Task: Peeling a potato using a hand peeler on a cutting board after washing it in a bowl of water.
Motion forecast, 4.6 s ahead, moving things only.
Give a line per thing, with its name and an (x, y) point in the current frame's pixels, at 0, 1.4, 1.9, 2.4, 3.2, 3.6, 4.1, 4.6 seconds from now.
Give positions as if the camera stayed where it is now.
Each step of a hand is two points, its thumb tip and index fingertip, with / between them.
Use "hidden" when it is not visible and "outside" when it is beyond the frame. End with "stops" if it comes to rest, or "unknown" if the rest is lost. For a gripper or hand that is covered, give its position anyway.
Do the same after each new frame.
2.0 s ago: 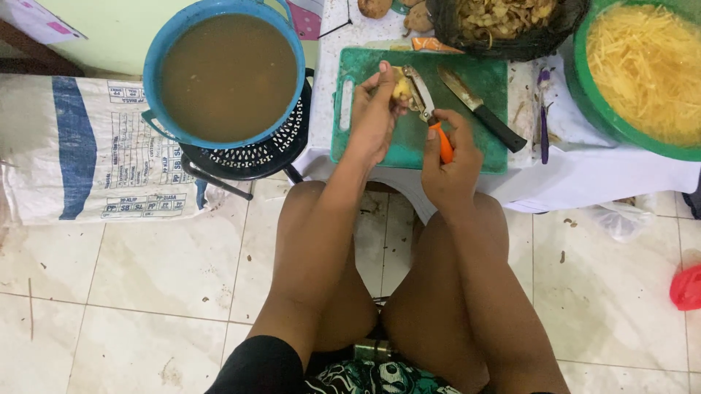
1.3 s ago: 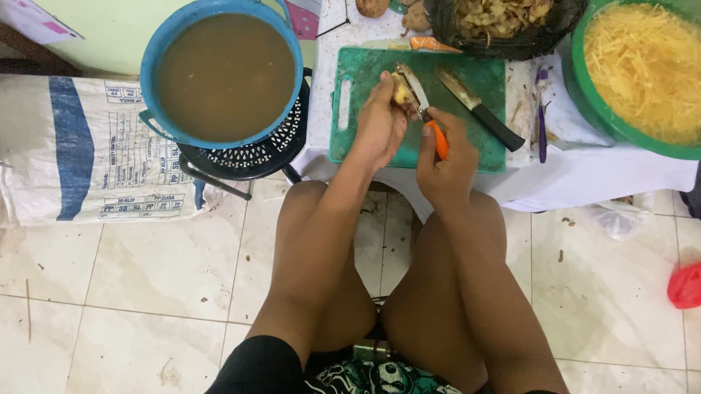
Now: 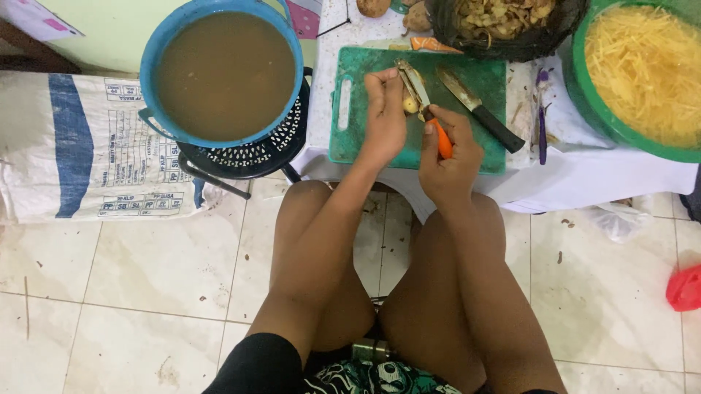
partly peeled potato: (409, 98) (412, 94) (416, 94) (402, 86) (416, 96) (405, 89) (410, 92) (405, 82)
orange-handled peeler: (427, 112) (431, 109) (437, 102) (431, 110) (444, 90) (437, 107) (439, 104) (450, 98)
left hand: (392, 75)/(394, 85) (390, 80)/(397, 85) (392, 80)/(404, 86) (378, 70)/(397, 66) (394, 75)/(414, 73) (383, 65)/(391, 76) (390, 69)/(388, 91) (388, 65)/(397, 69)
right hand: (431, 125)/(433, 109) (435, 122)/(437, 105) (441, 116)/(443, 101) (437, 123)/(435, 109) (449, 100)/(445, 89) (443, 119)/(440, 109) (443, 114)/(439, 102) (453, 111)/(451, 101)

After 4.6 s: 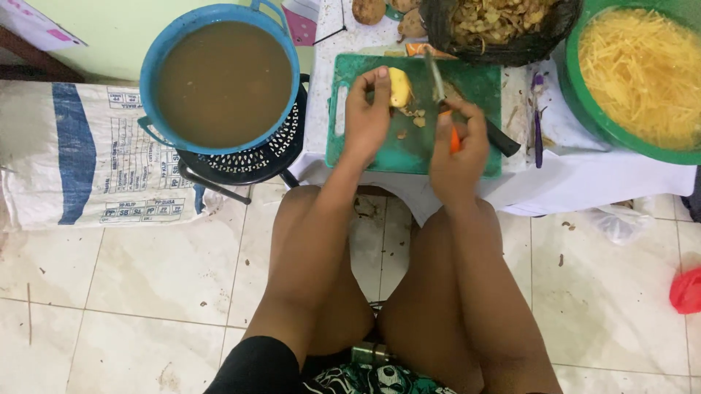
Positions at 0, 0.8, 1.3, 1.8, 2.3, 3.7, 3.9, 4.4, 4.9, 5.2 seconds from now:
partly peeled potato: (399, 88) (390, 102) (386, 105) (392, 95) (386, 96) (392, 97) (402, 100) (388, 88) (392, 97) (400, 101)
orange-handled peeler: (442, 103) (415, 116) (408, 124) (429, 113) (409, 124) (413, 114) (423, 103) (408, 127) (411, 117) (419, 105)
left hand: (382, 72)/(391, 75) (378, 84)/(395, 107) (377, 89)/(392, 107) (375, 72)/(396, 79) (365, 77)/(375, 94) (371, 77)/(383, 92) (382, 82)/(395, 89) (375, 77)/(395, 88) (381, 84)/(402, 92) (391, 83)/(403, 101)
right hand: (445, 116)/(444, 107) (423, 129)/(420, 117) (414, 138)/(411, 127) (435, 128)/(434, 114) (414, 140)/(414, 125) (417, 129)/(417, 114) (427, 114)/(426, 99) (413, 137)/(411, 127) (415, 132)/(412, 120) (425, 117)/(422, 105)

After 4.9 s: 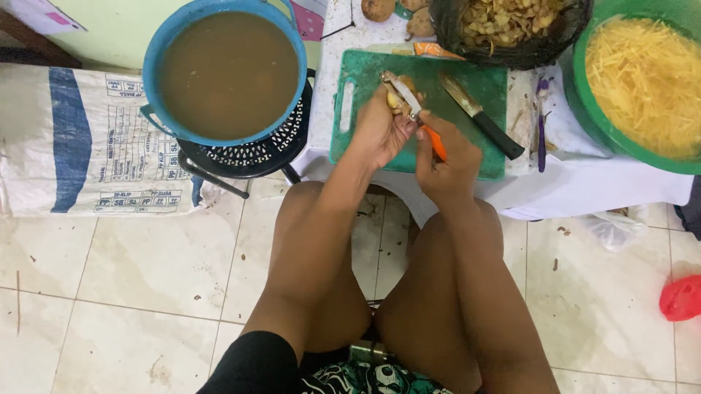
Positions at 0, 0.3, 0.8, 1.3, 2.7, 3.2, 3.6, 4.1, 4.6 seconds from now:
partly peeled potato: (399, 95) (408, 100) (399, 85) (409, 99) (421, 99) (397, 86) (396, 86) (408, 98) (399, 87)
orange-handled peeler: (419, 116) (429, 104) (418, 126) (429, 107) (446, 92) (415, 128) (416, 125) (441, 105) (422, 124)
left hand: (389, 81)/(409, 91) (399, 81)/(410, 100) (386, 66)/(411, 87) (402, 74)/(413, 91) (405, 71)/(419, 93) (381, 77)/(409, 93) (378, 78)/(407, 89) (394, 80)/(414, 102) (382, 77)/(403, 97)
right hand: (423, 131)/(421, 119) (434, 116)/(432, 104) (424, 139)/(424, 126) (438, 115)/(433, 103) (455, 101)/(450, 88) (417, 136)/(416, 125) (419, 140)/(420, 125) (450, 111)/(443, 99) (428, 137)/(425, 126)

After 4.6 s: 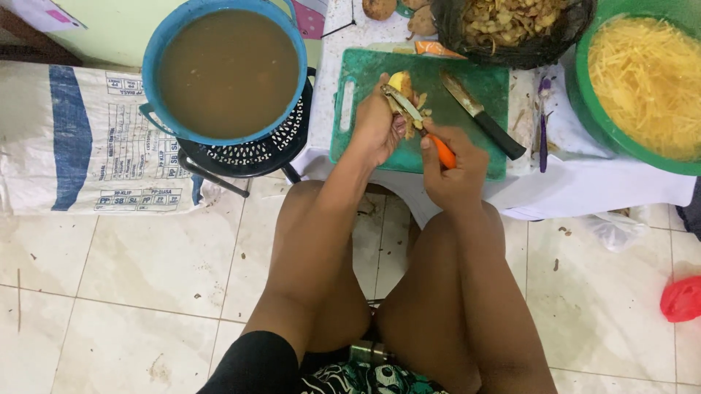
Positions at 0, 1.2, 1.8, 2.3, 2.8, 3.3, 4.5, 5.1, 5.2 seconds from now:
partly peeled potato: (400, 88) (401, 98) (410, 103) (400, 99) (406, 96) (418, 103) (414, 96) stops
orange-handled peeler: (423, 125) (425, 115) (439, 105) (427, 118) (441, 102) (442, 99) (444, 117) (448, 112) (443, 117)
left hand: (383, 77)/(404, 98) (396, 83)/(408, 101) (401, 88)/(418, 104) (391, 79)/(407, 98) (397, 77)/(412, 98) (407, 76)/(421, 100) (400, 71)/(392, 97) (396, 71)/(405, 92) (397, 71)/(407, 95)
right hand: (429, 138)/(426, 127) (432, 125)/(426, 115) (444, 112)/(438, 103) (434, 128)/(428, 116) (449, 112)/(444, 102) (449, 106)/(445, 99) (449, 131)/(451, 115) (458, 122)/(452, 112) (452, 125)/(446, 114)

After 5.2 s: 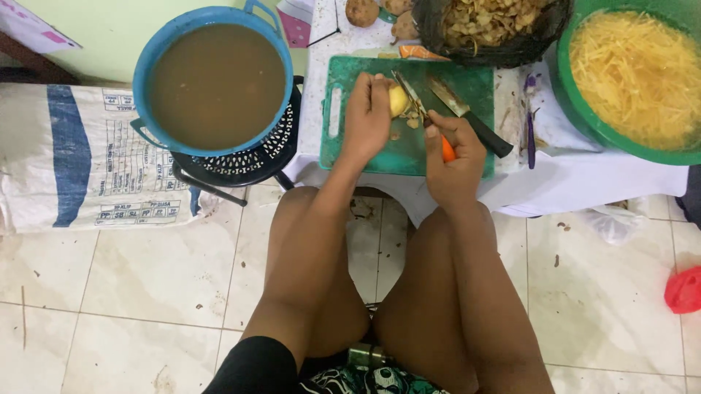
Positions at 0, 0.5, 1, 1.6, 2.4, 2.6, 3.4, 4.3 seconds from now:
partly peeled potato: (396, 101) (399, 102) (379, 92) (389, 100) (379, 94) (386, 96) (392, 94) (382, 100)
left hand: (378, 75)/(390, 98) (382, 79)/(402, 93) (418, 85)/(392, 85) (426, 97)/(403, 85) (396, 75)/(393, 89) (378, 78)/(394, 97) (376, 73)/(396, 106) (377, 74)/(406, 94)
right hand: (434, 126)/(428, 115) (444, 113)/(437, 107) (432, 123)/(433, 108) (436, 119)/(434, 106) (437, 123)/(435, 105) (436, 122)/(439, 110) (427, 128)/(426, 114) (419, 134)/(418, 122)

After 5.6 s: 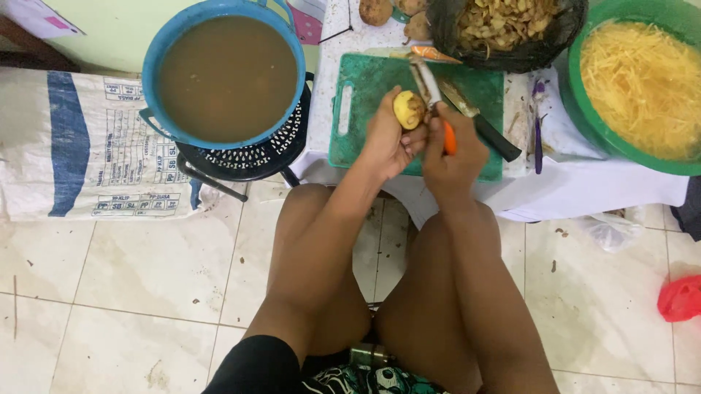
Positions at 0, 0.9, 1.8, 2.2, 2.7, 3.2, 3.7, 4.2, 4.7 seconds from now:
partly peeled potato: (409, 109) (397, 102) (400, 102) (410, 100) (401, 100) (402, 96) (405, 99) stops
orange-handled peeler: (435, 107) (417, 116) (420, 115) (438, 107) (428, 119) (419, 123) (421, 116) (431, 113) (434, 115)
left hand: (399, 89)/(424, 109) (389, 78)/(419, 89) (389, 79)/(416, 95) (395, 72)/(418, 93) (390, 76)/(409, 98) (388, 82)/(402, 100) (394, 82)/(407, 96) stops
right hand: (442, 120)/(440, 109) (422, 130)/(420, 117) (422, 131)/(423, 117) (444, 120)/(443, 107) (431, 134)/(432, 125) (426, 132)/(421, 126) (428, 127)/(421, 119) (440, 123)/(432, 115) (444, 121)/(437, 115)

